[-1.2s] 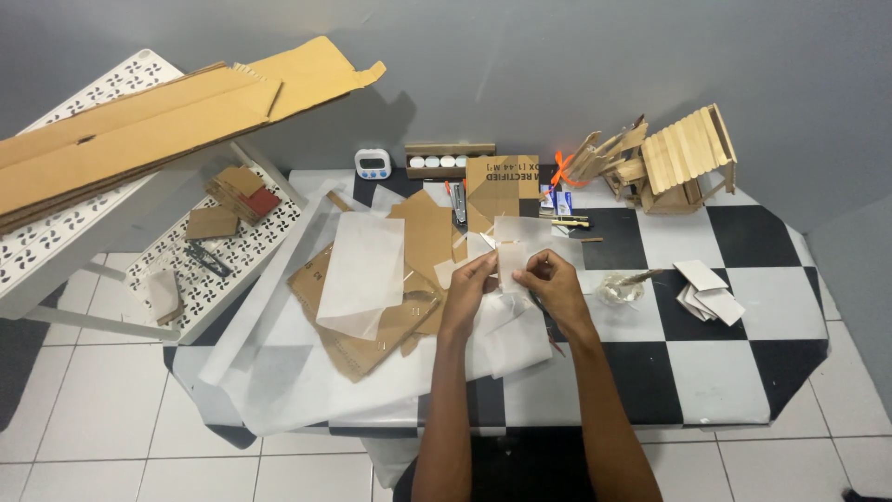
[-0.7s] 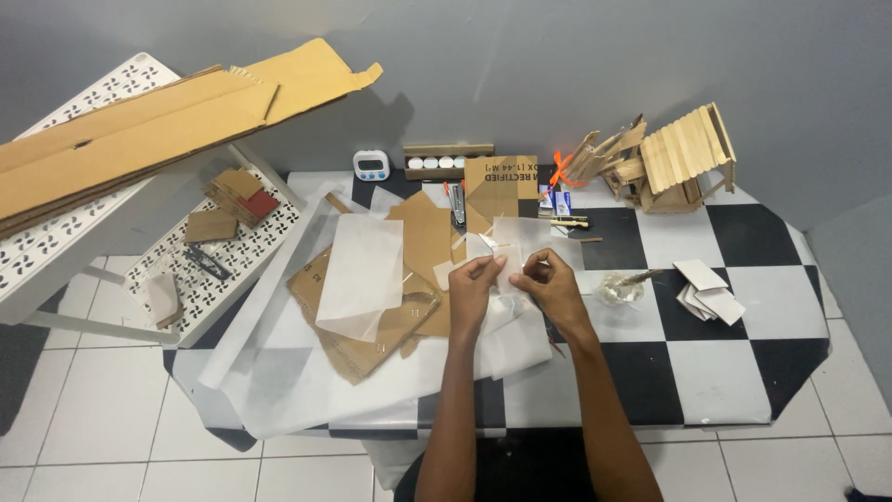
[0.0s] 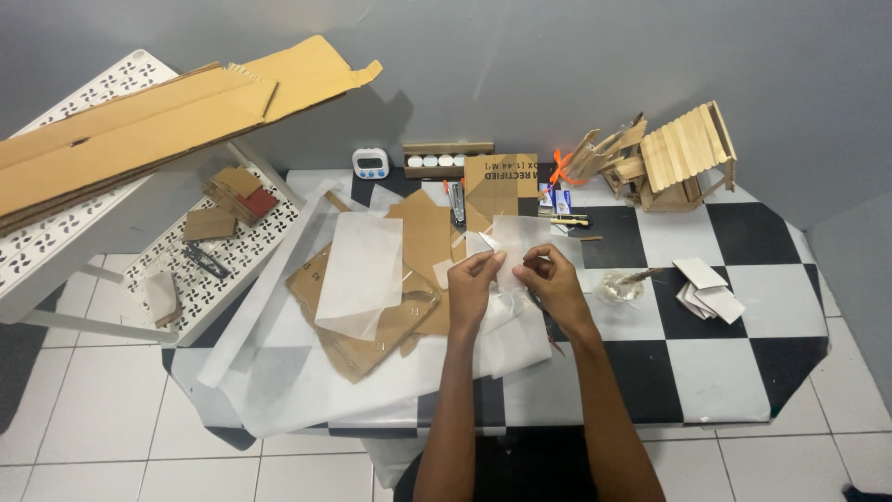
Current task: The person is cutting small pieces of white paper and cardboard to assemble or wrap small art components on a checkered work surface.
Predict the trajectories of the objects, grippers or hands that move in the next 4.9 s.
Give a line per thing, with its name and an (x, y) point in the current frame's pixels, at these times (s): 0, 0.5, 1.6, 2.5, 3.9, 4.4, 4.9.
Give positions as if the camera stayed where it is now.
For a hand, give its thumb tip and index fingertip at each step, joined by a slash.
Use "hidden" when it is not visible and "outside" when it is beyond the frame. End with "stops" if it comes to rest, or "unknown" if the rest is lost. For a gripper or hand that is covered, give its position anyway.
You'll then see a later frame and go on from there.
small printed cardboard piece backed with white paper: (511, 271) (514, 271) (518, 278) (514, 256) (515, 256) (512, 241) (484, 231)
left hand: (502, 254)/(500, 251) (505, 254)/(505, 251) (515, 259)/(513, 258) (518, 272)/(505, 254) (505, 251)/(482, 242) (515, 259)/(497, 242) (492, 245)/(490, 240)
right hand: (512, 269)/(524, 259) (514, 263)/(517, 256) (524, 259)/(524, 261) (517, 272)/(520, 256) (515, 265)/(521, 263) (514, 264)/(534, 229) (548, 299)/(550, 273)

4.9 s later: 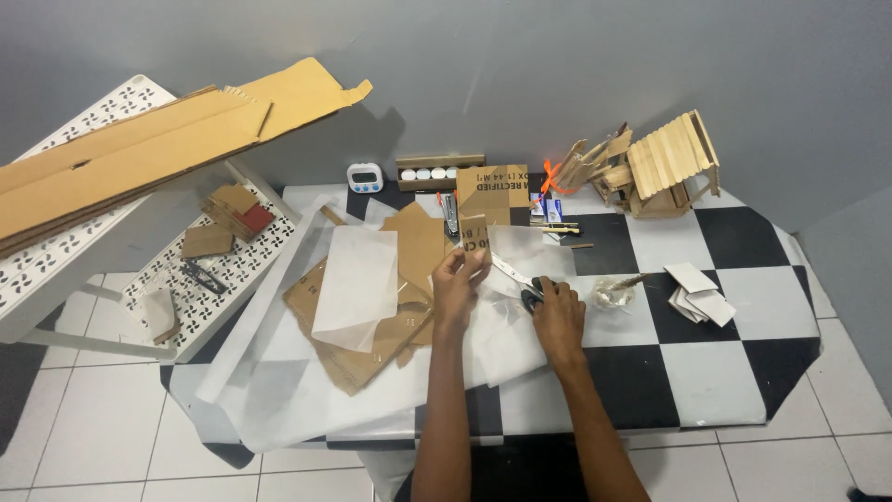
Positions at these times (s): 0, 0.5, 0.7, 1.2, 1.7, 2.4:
small printed cardboard piece backed with white paper: (475, 240) (471, 108) (480, 177) (483, 222) (486, 230) (491, 230)
black-handled scissors: (519, 282) (535, 281) (529, 266) (511, 287) (514, 289) (518, 291)
left hand: (483, 253)/(481, 248) (479, 128)/(475, 123) (493, 194)/(484, 192) (493, 237)/(487, 233) (497, 246)/(492, 241) (502, 246)/(497, 240)
right hand: (542, 305)/(543, 280) (525, 291)/(532, 266) (519, 286)/(519, 267) (499, 312)/(500, 284) (501, 314)/(503, 290) (506, 318)/(508, 295)

